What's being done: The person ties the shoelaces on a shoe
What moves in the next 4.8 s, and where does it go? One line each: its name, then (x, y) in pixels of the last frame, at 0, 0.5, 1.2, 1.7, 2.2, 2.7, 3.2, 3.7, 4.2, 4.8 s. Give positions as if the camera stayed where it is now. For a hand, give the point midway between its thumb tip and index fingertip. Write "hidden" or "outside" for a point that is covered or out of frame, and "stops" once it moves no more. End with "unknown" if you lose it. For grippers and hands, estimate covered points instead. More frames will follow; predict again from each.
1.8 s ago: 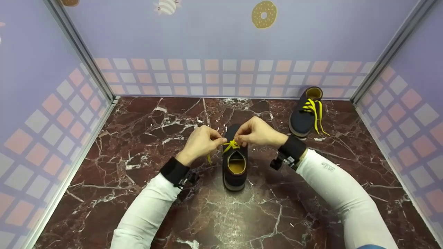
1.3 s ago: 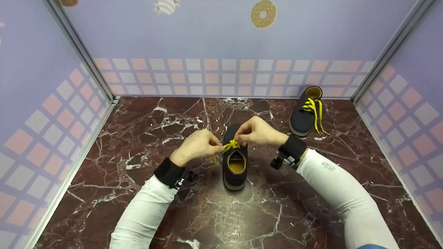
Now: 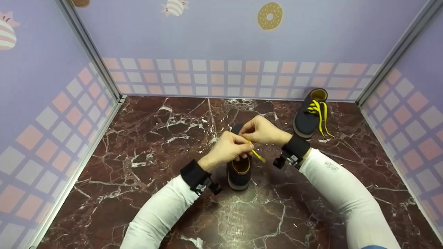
left hand: (251, 146) (247, 153) (239, 136) stops
right hand: (239, 135) (239, 136) (238, 135) (241, 143) (243, 144) (248, 144) (241, 145) (241, 141) stops

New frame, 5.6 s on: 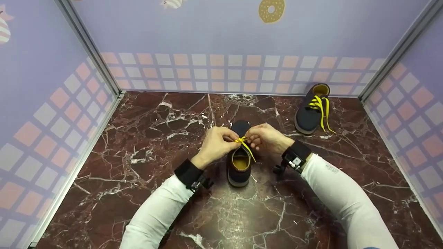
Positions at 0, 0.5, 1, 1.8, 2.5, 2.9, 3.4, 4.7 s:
navy shoe with yellow laces: (239, 154) (240, 154) (240, 153) (241, 153) (236, 148) (230, 140) (224, 131) (220, 124)
left hand: (237, 139) (228, 141) (225, 140) (225, 129) (225, 125) (218, 118) (213, 111) (208, 103)
right hand: (243, 134) (247, 137) (254, 138) (250, 136) (244, 131) (238, 122) (231, 113) (220, 108)

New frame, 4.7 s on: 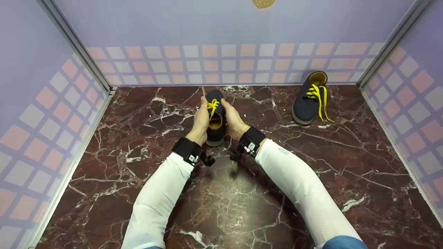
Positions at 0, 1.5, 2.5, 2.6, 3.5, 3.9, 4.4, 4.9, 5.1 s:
navy shoe with yellow laces: (309, 98) (309, 98) (310, 97) (310, 97) (307, 102) (300, 107) (289, 116) (276, 126) (272, 131)
left hand: (202, 97) (265, 135) (269, 143) (270, 143) (270, 143) (269, 140) (260, 130) (248, 119) (245, 114)
right hand: (214, 102) (289, 81) (307, 94) (306, 93) (303, 100) (297, 105) (287, 113) (274, 125) (272, 130)

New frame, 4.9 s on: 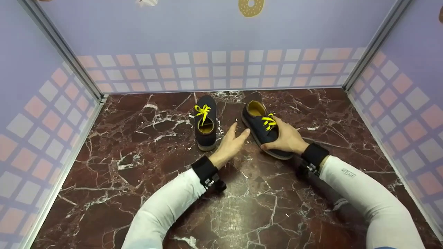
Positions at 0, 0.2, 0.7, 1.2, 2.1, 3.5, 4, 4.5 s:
navy shoe with yellow laces: (267, 129) (263, 134) (260, 140) (260, 140) (259, 131) (253, 137) (251, 144) (247, 155)
left hand: (239, 123) (236, 118) (230, 111) (231, 114) (229, 116) (240, 124) (241, 126) (242, 145)
right hand: (265, 128) (263, 133) (262, 140) (261, 140) (275, 130) (262, 115) (257, 122) (252, 132)

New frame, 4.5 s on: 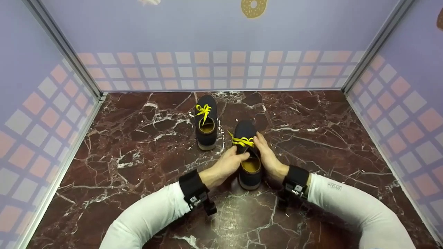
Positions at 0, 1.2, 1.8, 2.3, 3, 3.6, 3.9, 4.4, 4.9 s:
left hand: (243, 145) (241, 148) (241, 142) (242, 137) (242, 129) (248, 126) (253, 129) (251, 131) (250, 127)
right hand: (253, 133) (246, 148) (250, 145) (253, 139) (257, 127) (254, 120) (252, 116) (246, 117) (254, 119)

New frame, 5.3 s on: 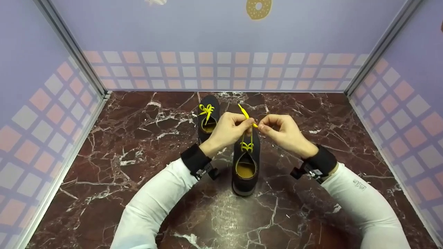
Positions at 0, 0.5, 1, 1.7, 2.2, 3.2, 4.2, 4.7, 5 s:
left hand: (251, 124) (252, 125) (251, 125) (249, 123) (246, 124) (236, 128) (218, 137) (213, 146) (223, 137)
right hand: (257, 127) (251, 136) (248, 129) (249, 127) (253, 129) (262, 132) (276, 145) (277, 157) (268, 147)

